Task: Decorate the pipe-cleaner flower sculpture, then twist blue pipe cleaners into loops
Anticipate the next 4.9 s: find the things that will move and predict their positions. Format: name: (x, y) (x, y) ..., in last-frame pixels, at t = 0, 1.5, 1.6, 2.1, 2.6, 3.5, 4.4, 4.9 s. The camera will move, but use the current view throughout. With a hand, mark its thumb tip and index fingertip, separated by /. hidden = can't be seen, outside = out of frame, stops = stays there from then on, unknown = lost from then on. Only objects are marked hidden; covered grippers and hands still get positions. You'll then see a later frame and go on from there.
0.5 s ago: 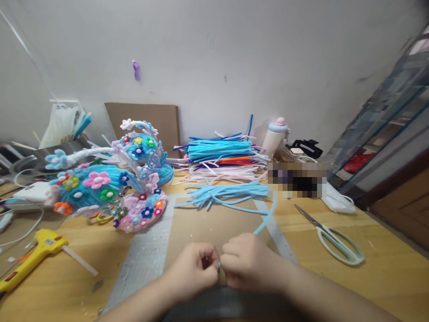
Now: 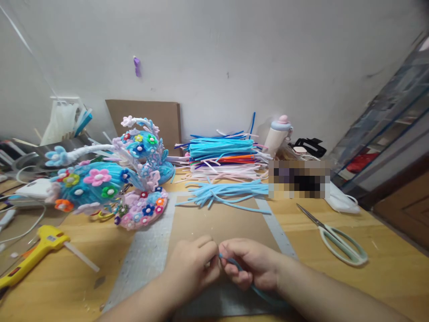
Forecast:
light blue pipe cleaner: (225, 259) (199, 235) (201, 238) (197, 245) (198, 242) (202, 244) (202, 248) (201, 250)
light blue pipe cleaner: (244, 208) (244, 208) (244, 208) (246, 210) (248, 214) (244, 266) (239, 279) (238, 283)
left hand: (213, 261)/(214, 265) (203, 218)/(203, 232) (208, 222)/(207, 234) (207, 224)/(205, 232) (207, 224)/(208, 232) (214, 228)/(213, 229) (217, 234)/(213, 236) (215, 240)/(216, 243)
right hand: (224, 257)/(224, 261) (228, 213)/(221, 206) (229, 210)/(222, 203) (238, 209)/(237, 210) (238, 210)/(237, 216) (223, 221)/(221, 224) (216, 232)/(218, 240) (217, 231)/(221, 245)

